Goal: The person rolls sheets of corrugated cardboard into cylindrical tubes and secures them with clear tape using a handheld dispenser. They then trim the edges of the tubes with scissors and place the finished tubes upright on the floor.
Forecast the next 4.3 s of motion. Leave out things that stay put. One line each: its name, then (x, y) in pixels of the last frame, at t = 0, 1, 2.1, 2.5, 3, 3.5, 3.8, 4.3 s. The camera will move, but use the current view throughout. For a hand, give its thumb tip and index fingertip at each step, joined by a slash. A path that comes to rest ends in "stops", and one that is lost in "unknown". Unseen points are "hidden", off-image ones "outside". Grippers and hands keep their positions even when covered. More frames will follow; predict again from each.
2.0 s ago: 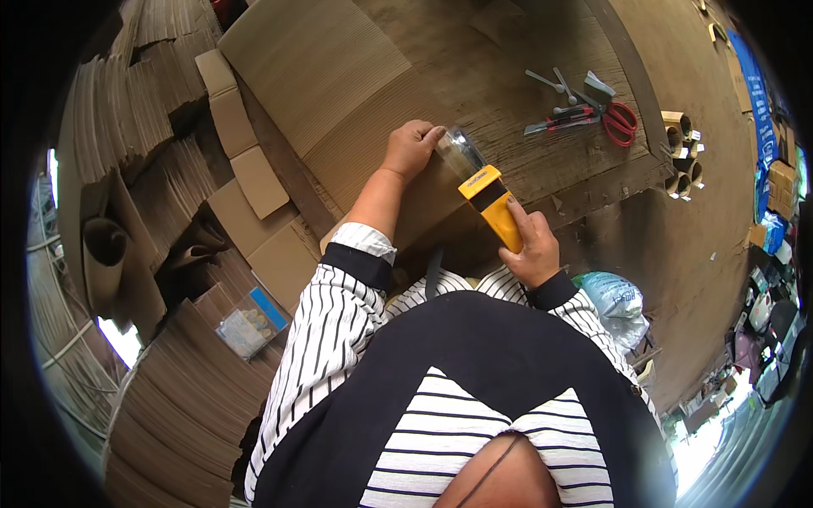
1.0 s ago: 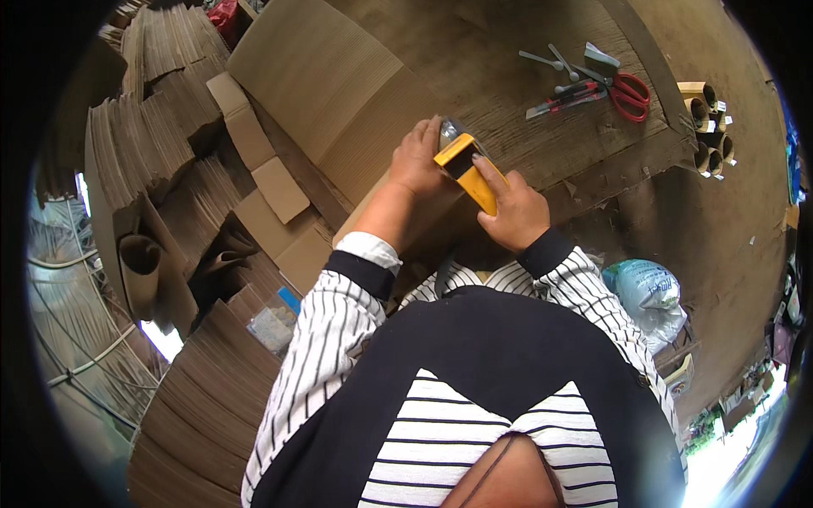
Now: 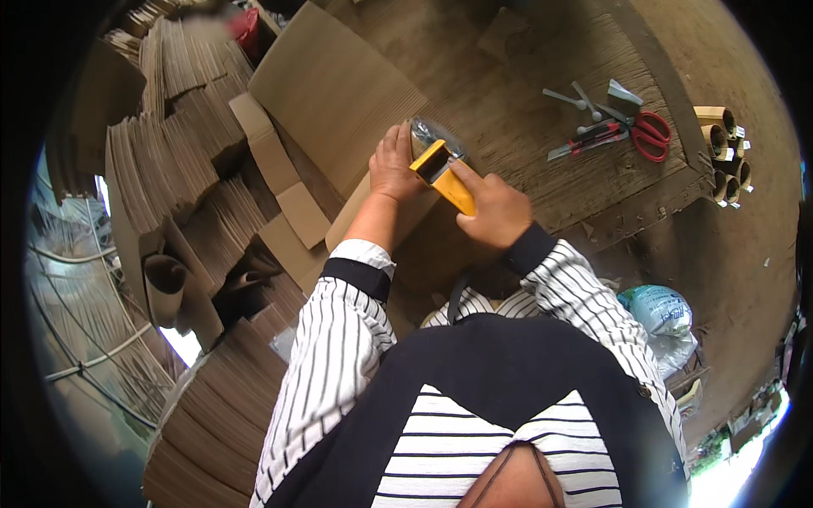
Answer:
yellow tape dispenser: (443, 177) (524, 248) (550, 263) (478, 212) (520, 244) (414, 162) (463, 201) (435, 154)
rolled cardboard tube: (400, 197) (442, 245) (458, 239) (418, 226) (421, 214) (379, 186) (379, 182) (369, 176)
left hand: (428, 165)/(405, 121) (461, 202)/(476, 171) (477, 227)/(449, 167) (426, 203)/(411, 147) (436, 207)/(409, 147) (395, 160)/(378, 110) (396, 166)/(367, 113) (382, 144)/(373, 104)
right hand: (465, 216)/(453, 167) (537, 279)/(532, 239) (564, 286)/(558, 256) (499, 237)/(486, 200) (538, 275)/(527, 236) (436, 190)/(423, 150) (483, 229)/(467, 185) (457, 174)/(442, 142)

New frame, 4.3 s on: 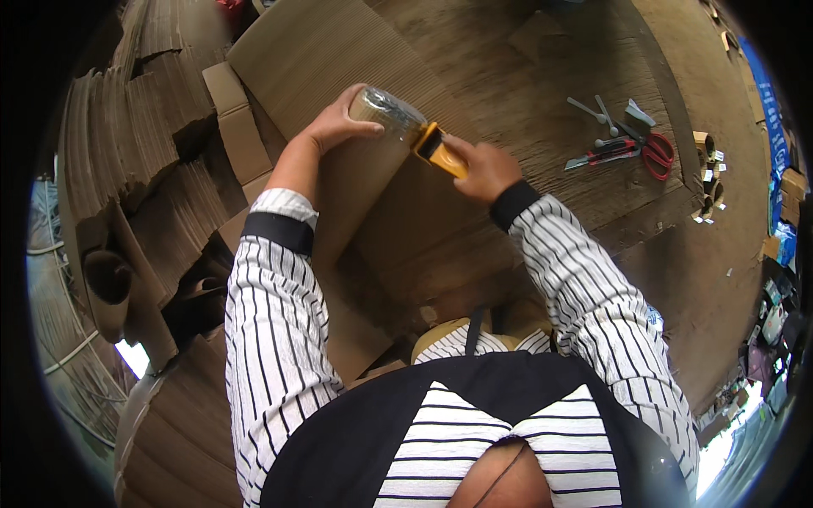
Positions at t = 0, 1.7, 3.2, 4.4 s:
yellow tape dispenser: (440, 151) (513, 227) (541, 202) (508, 264)
rolled cardboard tube: (360, 171) (425, 238) (445, 214) (426, 290)
left hand: (382, 133)/(371, 89) (449, 203)/(434, 138) (496, 210)/(499, 145) (486, 306)/(465, 276)
right hand: (462, 176)/(448, 139) (529, 249)/(530, 211) (547, 214)/(543, 182) (531, 249)/(505, 236)

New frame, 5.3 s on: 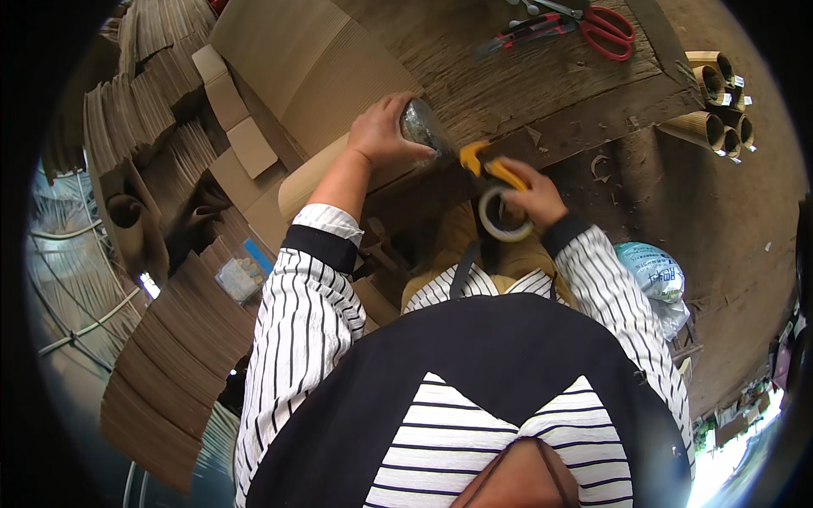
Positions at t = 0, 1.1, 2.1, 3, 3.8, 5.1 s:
yellow tape dispenser: (499, 185) (556, 232) (595, 134) (497, 88) (500, 132) (493, 150)
rolled cardboard tube: (356, 159) (374, 143) (397, 90) (442, 186) (415, 184) (393, 190)
left hand: (426, 151)/(411, 94) (359, 168)/(332, 133) (309, 71)/(313, 54) (415, 232)/(394, 192) (402, 251)/(402, 244) (279, 174)/(277, 151)
right hand: (504, 198)/(500, 163) (552, 250)/(572, 213) (600, 167)/(610, 100) (511, 130)/(497, 37) (509, 170)/(510, 86) (534, 180)/(480, 110)

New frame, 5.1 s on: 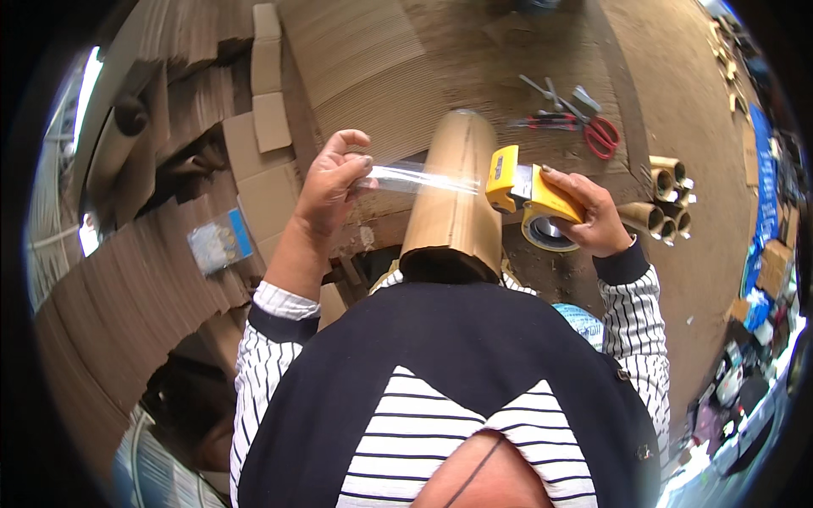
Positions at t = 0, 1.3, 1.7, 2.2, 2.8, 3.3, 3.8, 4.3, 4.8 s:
yellow tape dispenser: (536, 197) (489, 187) (480, 183) (477, 186) (508, 212) (484, 192) (512, 221) (430, 189) (356, 165)
rolled cardboard tube: (455, 203) (458, 211) (472, 190) (469, 185) (444, 191) (441, 194) (429, 191) (391, 191) (360, 198)
left hand: (365, 155)/(365, 135) (463, 257)/(460, 225) (458, 247)/(474, 238) (442, 241)/(458, 236) (422, 239)/(435, 235) (408, 232)/(420, 210) (383, 228)/(387, 210) (348, 237)/(353, 207) (336, 238)/(328, 223)
right hand: (552, 221)/(540, 171) (508, 202)/(479, 160) (496, 199)/(468, 158) (492, 201)/(462, 159) (532, 229)/(508, 186) (512, 202)/(481, 164) (526, 236)/(511, 194) (456, 195)/(425, 163) (379, 164)/(346, 151)

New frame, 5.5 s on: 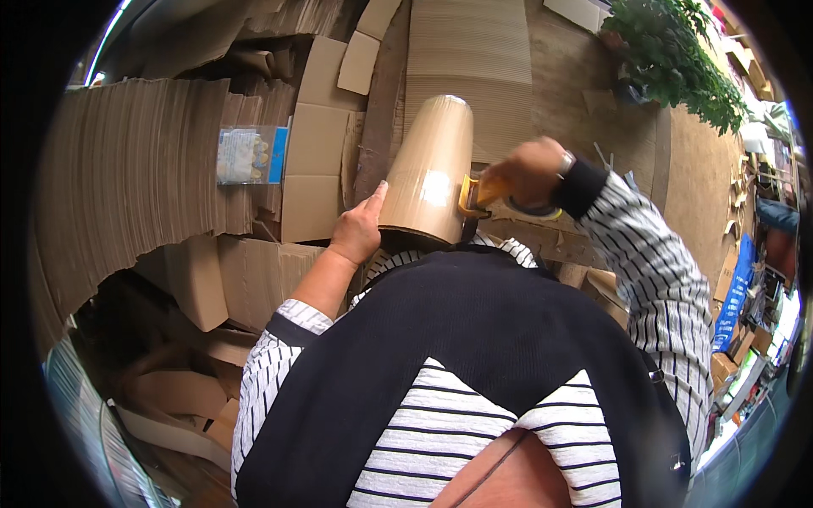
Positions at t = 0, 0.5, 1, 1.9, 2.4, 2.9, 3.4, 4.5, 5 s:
yellow tape dispenser: (495, 193) (564, 192) (550, 217) (566, 221) stops
rolled cardboard tube: (429, 174) (397, 93) (392, 80) (506, 181) (520, 178) (520, 178) (520, 178) (533, 175) (540, 190)
white paper label: (630, 183) (630, 183) (630, 183) (629, 180) (639, 158) (650, 220) (639, 274) (597, 300) (606, 169)
left hand: (372, 212)/(381, 181) (364, 108)/(355, 98) (350, 80)/(354, 73) (457, 147)/(465, 128) (503, 131)/(505, 109) (600, 181)/(607, 179) (607, 223)/(623, 212) (537, 172)/(549, 133) (541, 181)/(549, 166)
right hand: (511, 191)/(485, 179) (565, 199)/(573, 174) (550, 223)/(558, 218) (610, 191)/(618, 188) (620, 164)/(615, 158) (622, 207)/(614, 192) (635, 232)/(624, 219) (578, 287)/(573, 278) (594, 169)/(594, 158)

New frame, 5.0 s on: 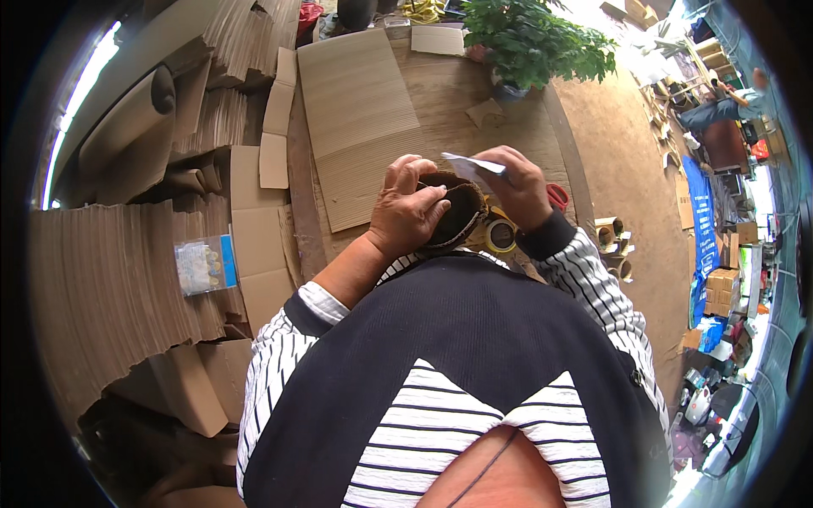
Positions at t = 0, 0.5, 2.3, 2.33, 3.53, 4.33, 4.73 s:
rolled cardboard tube: (447, 212) (449, 214) (681, 223) (676, 223) (590, 213) stops
white paper label: (471, 166) (431, 176) (714, 219) (710, 218) (609, 219) (619, 219) (619, 219)
left hand: (442, 205)/(443, 189) (441, 202)/(441, 181) (518, 204)/(516, 203) (525, 209)/(522, 207) (532, 171)/(515, 153) (555, 201)/(548, 196) (491, 217)/(483, 215)
right hand: (480, 173)/(476, 164) (453, 174)/(458, 168) (665, 244)/(674, 254) (661, 241)/(670, 251) (577, 213)/(576, 216) (529, 306)/(526, 310) (550, 273)/(550, 276)

